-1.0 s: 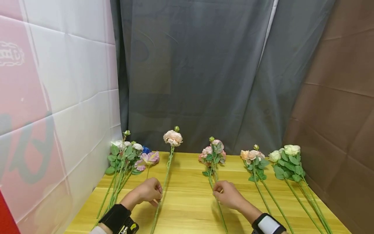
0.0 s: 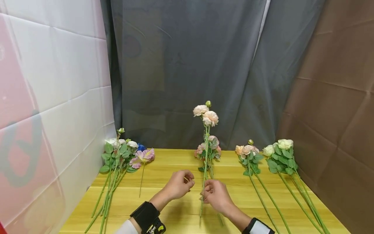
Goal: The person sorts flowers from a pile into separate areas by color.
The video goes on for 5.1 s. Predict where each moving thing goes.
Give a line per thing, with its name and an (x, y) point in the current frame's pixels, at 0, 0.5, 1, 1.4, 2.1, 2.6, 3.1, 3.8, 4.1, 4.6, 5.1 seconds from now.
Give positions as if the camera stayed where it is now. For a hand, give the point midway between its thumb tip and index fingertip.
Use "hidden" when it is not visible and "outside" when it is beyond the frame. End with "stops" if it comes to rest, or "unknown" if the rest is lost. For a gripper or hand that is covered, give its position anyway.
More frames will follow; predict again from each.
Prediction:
peach ranunculus stem: (207, 138) (242, 141) (248, 158) stops
purple-pink flower: (145, 158) (145, 158) (145, 158) (145, 158) (153, 150) (184, 144) (194, 143) (204, 138) (198, 142) (193, 148) (193, 148)
left hand: (198, 182) (149, 185) (141, 191) (144, 193) (149, 186) (185, 182) (194, 185) (165, 186) (151, 186) (141, 186) (117, 184)
right hand: (207, 190) (240, 187) (247, 195) (248, 195) (238, 181) (199, 175) (196, 172) (207, 163) (207, 166) (204, 167) (198, 175)

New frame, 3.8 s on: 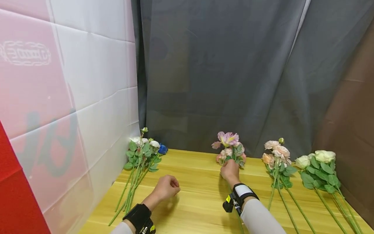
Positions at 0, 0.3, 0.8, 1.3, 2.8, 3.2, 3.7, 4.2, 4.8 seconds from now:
purple-pink flower: (227, 143) (220, 146) (215, 153) stops
white ranunculus with bud: (141, 152) (141, 152) (141, 152) (141, 152) (193, 144) (192, 153) (187, 165) (186, 168) (187, 168)
white rose: (133, 155) (133, 155) (133, 155) (133, 155) (133, 155) (133, 155) (133, 155) (133, 157) (135, 141)
left hand: (184, 189) (170, 188) (160, 187) (138, 182) (203, 181) (178, 181) (133, 184) (135, 185) (138, 174)
right hand: (230, 169) (229, 172) (226, 174) (219, 181) (203, 198) (205, 200) (206, 205) (203, 211) (204, 203)

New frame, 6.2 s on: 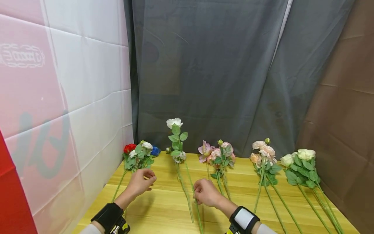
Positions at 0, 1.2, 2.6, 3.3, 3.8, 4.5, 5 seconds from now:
white rose: (178, 142) (180, 160) stops
leafy white ranunculus spray: (140, 157) (140, 157) (181, 141) (181, 156) (182, 161) (177, 161) (178, 162)
left hand: (160, 178) (128, 190) (184, 179) (149, 177) (129, 188) (132, 188) (135, 187)
right hand: (198, 193) (201, 194) (183, 198) (188, 205) (191, 207) (190, 212) (189, 208)

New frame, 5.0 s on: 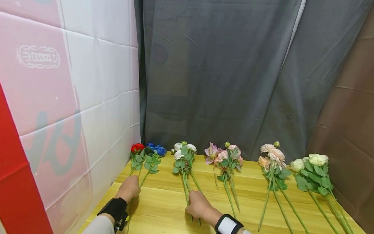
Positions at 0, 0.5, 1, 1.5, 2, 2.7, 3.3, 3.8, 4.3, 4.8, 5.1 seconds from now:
blue rose with green stem: (154, 161) (153, 154) (162, 139) (166, 143) (160, 162) (159, 163) (159, 163) (159, 163) (159, 163) (156, 164) (156, 163)
blue rose with thin stem: (146, 158) (146, 158) (146, 158) (146, 158) (144, 159) (148, 133) (165, 140) (163, 157) (161, 157) (159, 160) (159, 160)
red rose: (136, 162) (136, 162) (136, 162) (136, 162) (136, 162) (136, 162) (136, 162) (136, 162) (137, 164) (138, 166) (136, 170)
left hand: (141, 186) (143, 185) (170, 179) (174, 179) (140, 197) (151, 183) (170, 186) (135, 190) unknown
right hand: (194, 210) (195, 202) (180, 202) (180, 204) (176, 207) (168, 201) (172, 216) (176, 223) (175, 223) (178, 216) (182, 217)

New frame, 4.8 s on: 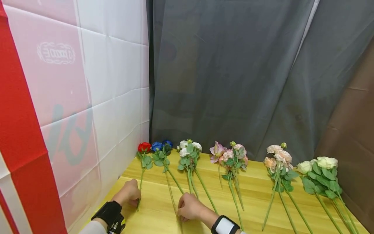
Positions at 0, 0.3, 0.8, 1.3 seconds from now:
red rose: (144, 162) (143, 165) (152, 144) (147, 167)
left hand: (142, 194) (142, 199) (163, 191) (153, 188)
right hand: (182, 212) (186, 212) (165, 202) (162, 210)

